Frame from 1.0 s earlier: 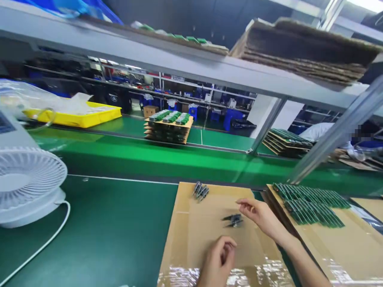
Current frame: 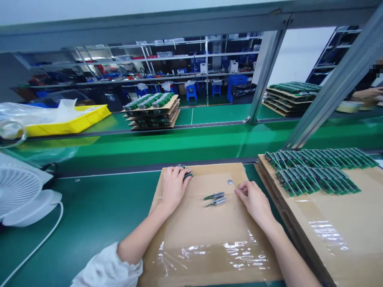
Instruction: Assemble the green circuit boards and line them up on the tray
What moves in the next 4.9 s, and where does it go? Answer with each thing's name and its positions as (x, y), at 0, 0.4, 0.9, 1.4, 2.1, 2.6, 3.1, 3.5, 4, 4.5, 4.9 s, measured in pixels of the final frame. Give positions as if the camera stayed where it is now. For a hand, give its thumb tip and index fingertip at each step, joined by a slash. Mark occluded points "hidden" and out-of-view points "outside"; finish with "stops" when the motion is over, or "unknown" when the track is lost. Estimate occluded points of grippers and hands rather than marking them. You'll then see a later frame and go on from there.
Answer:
silver coin cell battery: (230, 183) (229, 183) (227, 179) (206, 187) hidden hidden (229, 182) (232, 181) (229, 180) (219, 185) (210, 184)
green circuit board with display: (188, 175) (189, 179) (203, 201) (210, 206) (209, 206) (209, 204) (214, 185) (217, 191) stops
green circuit board with display: hidden hidden (186, 176) (186, 176) (186, 176) (186, 176) (186, 176) (186, 176) (189, 175) (207, 192) (211, 199)
left hand: (190, 176)/(190, 173) (190, 174)/(190, 173) (207, 198)/(209, 188) (210, 204)/(209, 188) (217, 209)/(206, 188) (215, 208)/(206, 188) (208, 186)/(213, 188) (212, 189)/(217, 193) (195, 175)/(193, 174) (205, 189)/(213, 185) (215, 200)/(219, 191)
right hand: (237, 189)/(239, 191) (231, 185)/(228, 182) (232, 184)/(234, 187) (216, 206)/(213, 205) (215, 204)/(207, 200) (215, 202)/(209, 201) (239, 184)/(237, 182) (236, 183)/(233, 182) (234, 184)/(232, 183) (225, 196)/(221, 193) (222, 201)/(215, 197)

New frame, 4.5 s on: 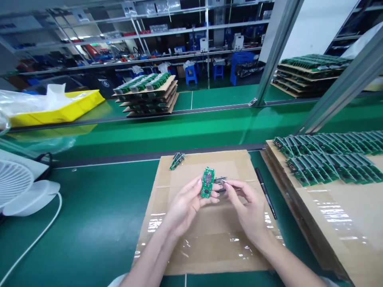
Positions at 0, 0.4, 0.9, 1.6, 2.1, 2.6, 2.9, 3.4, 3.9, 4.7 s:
silver coin cell battery: (223, 183) (218, 186) hidden hidden (239, 172) (236, 172) (234, 173) (224, 181) (218, 188) hidden
green circuit board with display: (208, 183) (212, 191) (212, 192) (214, 196) (212, 166) (218, 175) stops
green circuit board with display: (179, 161) (179, 161) (179, 161) (179, 161) (179, 161) (184, 157) (186, 160) (203, 186) (212, 192) (212, 196)
left hand: (206, 180)/(214, 175) (217, 192)/(221, 181) (222, 196)/(207, 172) (224, 198)/(210, 175) (206, 172)/(211, 162) (189, 160)/(187, 156) (191, 161)/(186, 159) (210, 186)/(212, 174) (215, 192)/(214, 174) (222, 199)/(211, 174)
right hand: (228, 187)/(224, 184) (224, 192)/(217, 188) (220, 193)/(213, 188) (220, 191)/(212, 193) (243, 176)/(239, 173) (242, 175)/(237, 172) (239, 175)/(235, 173) (227, 186)/(224, 182) (221, 194)/(217, 191) (220, 194)/(212, 191)

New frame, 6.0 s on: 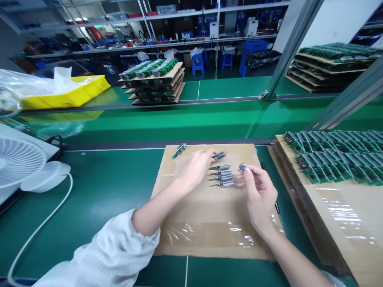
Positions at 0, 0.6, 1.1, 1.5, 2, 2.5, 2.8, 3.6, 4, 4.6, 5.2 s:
silver coin cell battery: (242, 167) (238, 168) (226, 179) (229, 175) (225, 179) hidden hidden (249, 166) hidden hidden hidden
green circuit board with display: (218, 156) (218, 162) (218, 162) (218, 162) (218, 162) (218, 162) (218, 162) (218, 162) (218, 162) (220, 164) (215, 171)
green circuit board with display: (180, 151) (181, 148) (217, 176) (214, 176) (220, 182) (219, 183) (218, 184) (213, 152) (219, 160) (214, 159) (209, 170)
green circuit board with display: (224, 184) (224, 184) (224, 184) (224, 184) (224, 184) (224, 184) (224, 184) (224, 184) (224, 184) (227, 183) (229, 173)
left hand: (213, 159)/(219, 154) (184, 150)/(182, 140) (223, 182)/(227, 171) (218, 183)/(223, 176) (223, 187)/(220, 165) (225, 191)/(216, 165) (225, 191)/(217, 166) (210, 157)/(215, 152) (215, 159)/(221, 160) (217, 160)/(220, 158) (208, 163)/(206, 161)
right hand: (247, 171)/(244, 167) (242, 172)/(240, 168) (230, 185)/(226, 181) (233, 183)/(230, 177) (228, 186)/(223, 182) (226, 183)/(217, 179) (225, 183)/(216, 180) (253, 165)/(247, 170) (245, 169)/(246, 173) (233, 185)/(230, 174) (213, 177)/(233, 163)

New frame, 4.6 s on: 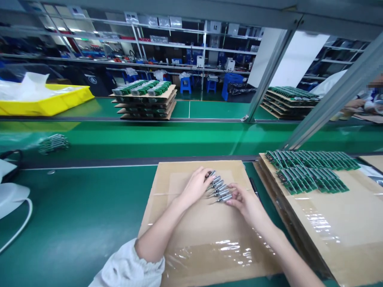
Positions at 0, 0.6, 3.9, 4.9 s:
green circuit board with display: (215, 180) (211, 187) hidden hidden
green circuit board with display: (211, 175) (208, 187) hidden hidden
green circuit board with display: (224, 199) (225, 188) hidden hidden
left hand: (213, 176)/(216, 174) (204, 180)/(203, 177) (197, 164)/(193, 164) (194, 169)/(193, 173)
right hand: (228, 200)/(226, 189) (211, 193)/(227, 179) (371, 163)/(375, 165) (239, 184)/(234, 184)

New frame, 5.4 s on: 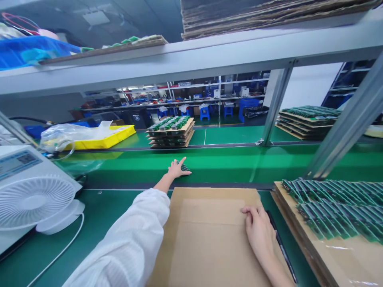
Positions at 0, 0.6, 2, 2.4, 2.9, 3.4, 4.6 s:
silver coin cell battery: hidden hidden (258, 223) (249, 220) (232, 216) (226, 219) hidden
bunch of green circuit boards: (184, 168) (193, 170) (198, 193) stops
green circuit board with display: hidden hidden (213, 207) (222, 228) (220, 224) (221, 223) (224, 227)
left hand: (190, 170)/(184, 158) (194, 172)/(191, 167) (215, 210)/(212, 206) (223, 221)/(229, 215) (220, 219)/(224, 210) (222, 221)/(223, 208) (231, 231)/(222, 207)
right hand: (253, 215)/(245, 214) (253, 215)/(245, 213) (258, 225)/(261, 222) (247, 223)/(253, 222) (231, 219)/(233, 220) (228, 227)/(226, 224) (228, 230)/(223, 225)

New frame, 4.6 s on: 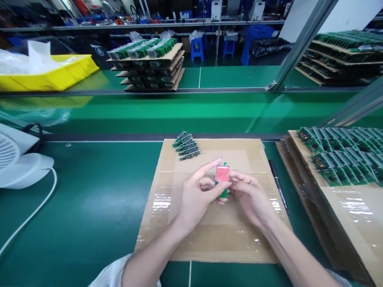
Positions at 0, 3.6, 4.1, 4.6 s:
green circuit board with display: (223, 179) hidden hidden (228, 157)
green circuit board with display: (190, 155) hidden hidden (208, 169)

